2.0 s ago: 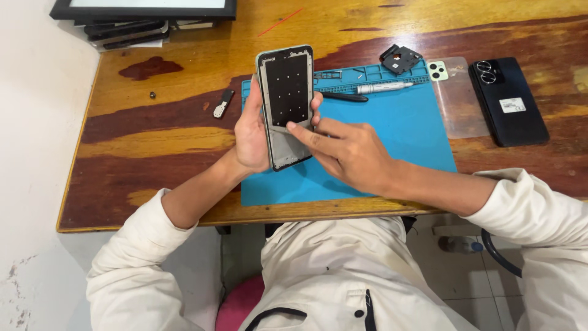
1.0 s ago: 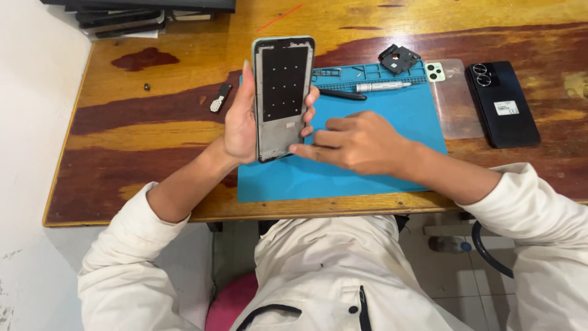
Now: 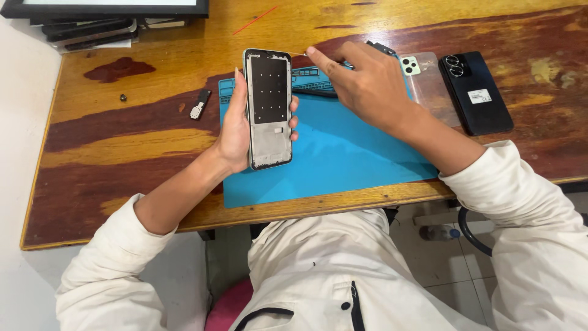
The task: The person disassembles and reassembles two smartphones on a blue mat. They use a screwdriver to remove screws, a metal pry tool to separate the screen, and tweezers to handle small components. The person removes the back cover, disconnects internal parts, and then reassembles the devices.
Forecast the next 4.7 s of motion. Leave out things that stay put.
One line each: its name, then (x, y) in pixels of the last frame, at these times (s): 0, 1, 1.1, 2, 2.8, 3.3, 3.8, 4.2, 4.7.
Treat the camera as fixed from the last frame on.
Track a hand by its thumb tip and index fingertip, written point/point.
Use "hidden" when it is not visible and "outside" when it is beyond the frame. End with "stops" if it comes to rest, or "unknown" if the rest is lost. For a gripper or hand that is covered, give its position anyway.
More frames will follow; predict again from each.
opened phone with light green frame: (269, 109) (270, 110) (272, 112) (270, 110) (273, 114) (261, 110) (260, 109) (267, 112) (163, 80)
flat metal pry tool: (323, 59) (326, 52) (327, 51) (324, 51) (327, 67) (335, 94) (321, 110) (336, 126) (337, 109)
left hand: (233, 71)/(290, 90) (236, 71)/(294, 90) (237, 71)/(294, 90) (235, 70)/(293, 90) (265, 105)/(289, 97) (265, 93)/(273, 68) (261, 91)/(273, 68) (266, 92)/(281, 81) (200, 63)/(130, 17)
right hand: (333, 71)/(309, 50) (331, 73)/(306, 50) (331, 74)/(305, 49) (329, 75)/(305, 50) (325, 101)/(301, 68) (319, 116)/(295, 93) (325, 129)/(296, 110) (325, 138)/(302, 126) (331, 113)/(331, 110)

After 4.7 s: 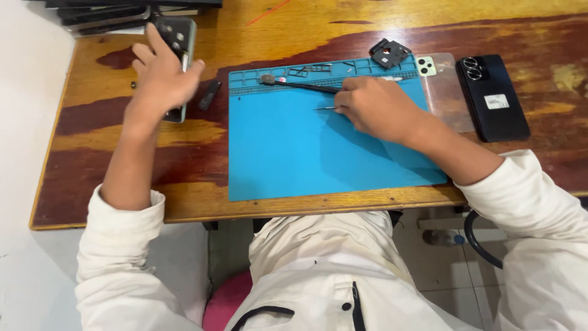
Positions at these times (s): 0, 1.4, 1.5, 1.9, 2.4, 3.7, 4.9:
opened phone with light green frame: (175, 69) (222, 79) (213, 77) (225, 83) (257, 90) (205, 121) (205, 121)
small black and silver speaker module: (210, 95) (210, 95) (210, 95) (210, 95) (210, 95) (210, 95) (192, 119)
left hand: (212, 54)/(145, 3) (211, 34)/(261, 57) (171, 20)/(247, 50) (187, 35)/(235, 62) (223, 49)/(281, 57) (206, 124)/(172, 109) (202, 127)/(196, 87)
right hand: (342, 110)/(342, 108) (368, 56)/(380, 45) (371, 56)/(384, 46) (329, 95)/(329, 69) (297, 155)/(274, 119) (312, 116)/(306, 87) (317, 112)/(311, 81)

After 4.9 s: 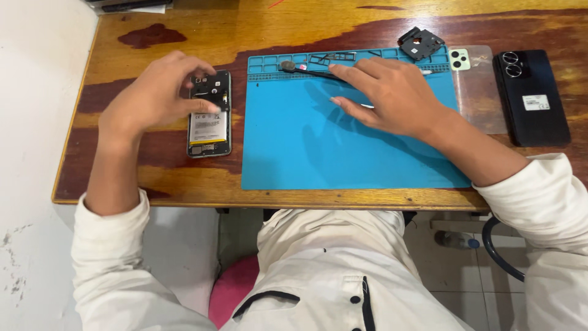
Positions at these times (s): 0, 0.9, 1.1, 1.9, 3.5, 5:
translucent back cover with pale green camera plate: (478, 89) (478, 89) (478, 89) (478, 89) (413, 58) (345, 127)
dark blue back cover with white sticker: (532, 97) (532, 97) (532, 97) (518, 86) (450, 115) (450, 115)
small black and silver speaker module: (210, 103) hidden hidden hidden (223, 89) (223, 89)
left hand: (218, 112)/(215, 70) (235, 123)/(218, 80) (240, 100)/(202, 34) (247, 35)/(232, 15) (317, 75)/(326, 52) (330, 83)/(343, 69)

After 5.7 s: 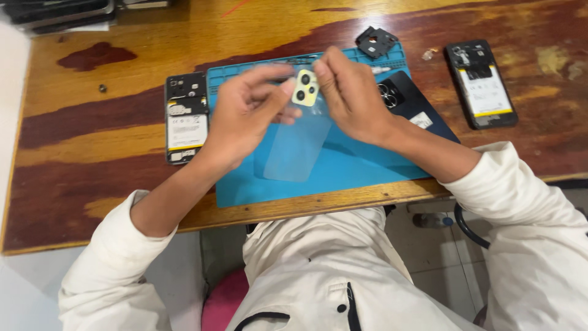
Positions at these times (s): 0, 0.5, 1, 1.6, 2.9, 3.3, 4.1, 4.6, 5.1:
translucent back cover with pale green camera plate: (300, 124) (176, 110) (156, 108) (177, 110) (183, 121) (184, 121) stops
small black and silver speaker module: (186, 109) hidden hidden (231, 109) hidden hidden hidden (234, 107) (234, 107)
left hand: (289, 91)/(293, 78) (157, 71)/(166, 67) (137, 59)/(151, 62) (160, 66)/(170, 70) (192, 107)/(172, 61) (199, 119)/(175, 65) (199, 139)/(181, 66) (196, 131)/(154, 43) (207, 88)/(190, 41)
right hand: (315, 66)/(326, 79) (322, 71)/(315, 70) (234, 120)/(233, 99) (234, 128)/(244, 93) (195, 170)/(186, 76) (191, 166)/(182, 75) (206, 172)/(189, 77) (397, 73)/(433, 45) (441, 76)/(486, 60)

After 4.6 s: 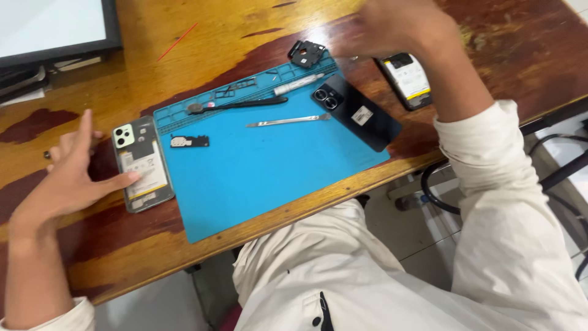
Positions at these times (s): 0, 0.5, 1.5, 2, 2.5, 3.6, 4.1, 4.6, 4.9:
opened black phone: (404, 74) (403, 69) (398, 70) (396, 62) (397, 59) (233, 120) (227, 124) (220, 126) (218, 126)
silver screwdriver: (299, 84) (299, 84) (299, 84) (299, 84) (299, 84) (287, 69) (280, 71) (272, 73) (267, 75)
left hand: (153, 172)/(90, 97) (152, 128)/(125, 87) (224, 148)/(219, 119) unknown
right hand: (331, 74)/(356, 43) (372, 69)/(406, 47) (364, 77)/(389, 59) (362, 79)/(395, 16) (355, 63)/(384, 13) (286, 75)/(287, 63) unknown

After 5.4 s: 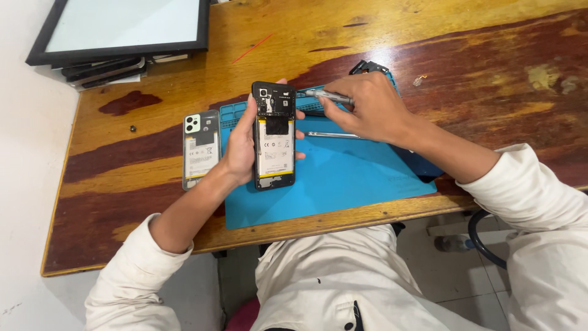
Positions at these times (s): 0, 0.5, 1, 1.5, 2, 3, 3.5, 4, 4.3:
opened black phone: (274, 135) (270, 176) (269, 174) (265, 172) (266, 170) (266, 167) stops
silver screwdriver: (332, 97) (330, 138) (327, 136) (324, 137) (329, 136) (337, 141) (331, 137) (327, 146) (325, 149)
left hand: (248, 94)/(285, 81) (273, 114)/(294, 135) (271, 111)/(292, 138) (269, 108)/(291, 136) (270, 107)/(294, 134) (270, 105)/(293, 131) (268, 100)/(297, 124) (273, 103)/(298, 125) (275, 106)/(297, 127)
right hand: (326, 101)/(328, 94) (318, 144)/(328, 134) (312, 136)/(329, 135) (311, 135)/(326, 136) (317, 150)/(325, 115) (331, 151)/(314, 140) (323, 148)/(318, 136) (315, 155)/(310, 149) (311, 152)/(319, 152)

